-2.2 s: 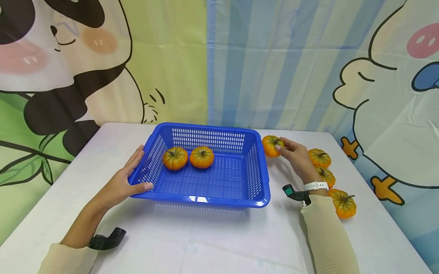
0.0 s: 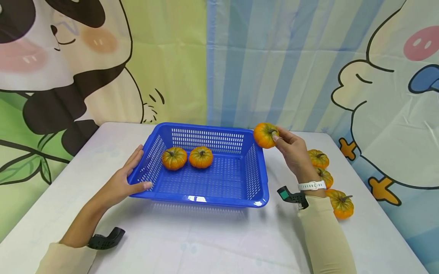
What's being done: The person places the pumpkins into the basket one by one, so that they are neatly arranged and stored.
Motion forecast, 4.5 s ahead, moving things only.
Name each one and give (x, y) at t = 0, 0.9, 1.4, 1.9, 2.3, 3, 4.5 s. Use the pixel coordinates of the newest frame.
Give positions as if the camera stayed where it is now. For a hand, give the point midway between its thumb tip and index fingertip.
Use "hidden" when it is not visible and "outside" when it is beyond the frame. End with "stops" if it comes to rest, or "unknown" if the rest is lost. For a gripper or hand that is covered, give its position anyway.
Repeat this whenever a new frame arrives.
small orange pumpkin: (265, 135) (253, 132) (246, 130) (234, 136) (228, 139) (226, 148) (224, 159)
right hand: (273, 132) (260, 126) (252, 124) (237, 128) (229, 130) (226, 140) (222, 148)

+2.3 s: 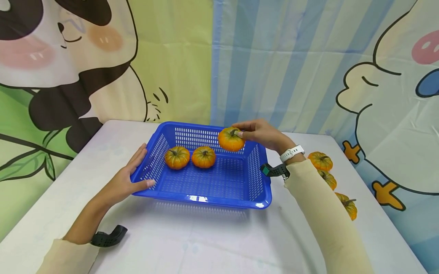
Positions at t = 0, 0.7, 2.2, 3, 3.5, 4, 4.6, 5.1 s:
small orange pumpkin: (232, 139) (229, 148) (227, 160) stops
right hand: (233, 131) (229, 140) (225, 148) (227, 133) (232, 133) (234, 133) (243, 136) (255, 144)

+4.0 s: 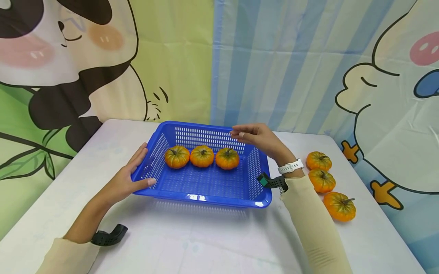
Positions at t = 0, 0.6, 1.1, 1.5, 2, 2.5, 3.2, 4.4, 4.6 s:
right hand: (235, 132) (243, 136) (255, 143) (269, 148) (290, 158) (317, 168) (360, 180) (342, 198) (339, 199)

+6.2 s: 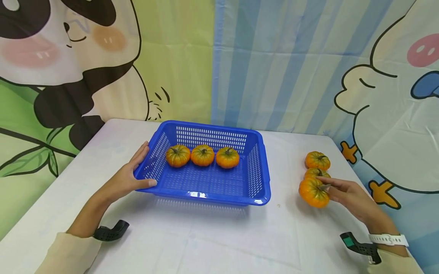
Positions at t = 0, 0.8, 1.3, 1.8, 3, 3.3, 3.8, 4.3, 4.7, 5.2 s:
small orange pumpkin: (314, 192) (295, 175) (284, 167) (266, 156) (231, 144) (221, 144) (209, 146) (198, 150) (187, 156) (177, 166)
right hand: (321, 184) (300, 168) (288, 159) (270, 147) (236, 134) (224, 135) (212, 136) (199, 138) (188, 146) (174, 156)

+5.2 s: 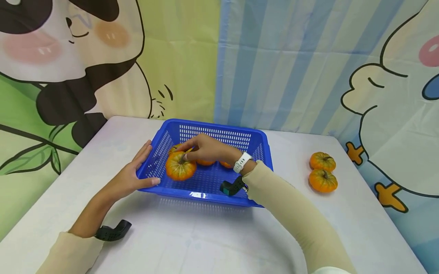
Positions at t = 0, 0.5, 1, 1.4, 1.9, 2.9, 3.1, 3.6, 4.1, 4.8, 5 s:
small orange pumpkin: (180, 166) (179, 167) (181, 174) (175, 179) (175, 180) (171, 179) stops
right hand: (178, 155) (175, 156) (176, 163) (172, 170) (177, 173) (176, 168) (179, 159) (182, 143) (195, 129) (219, 138) (228, 141)

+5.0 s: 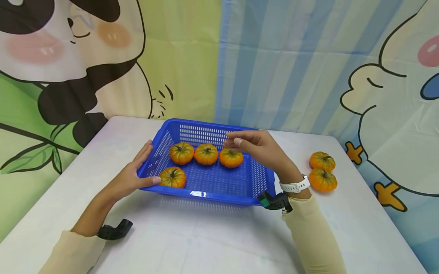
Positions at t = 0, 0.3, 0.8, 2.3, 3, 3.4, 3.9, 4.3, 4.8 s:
small orange pumpkin: (322, 180) (322, 180) (322, 180) (322, 180) (322, 181) (321, 181) (316, 178) (311, 173) (303, 168)
right hand: (229, 140) (244, 143) (277, 143) (343, 164) (328, 173) (328, 174) (323, 172) (317, 167) (309, 160)

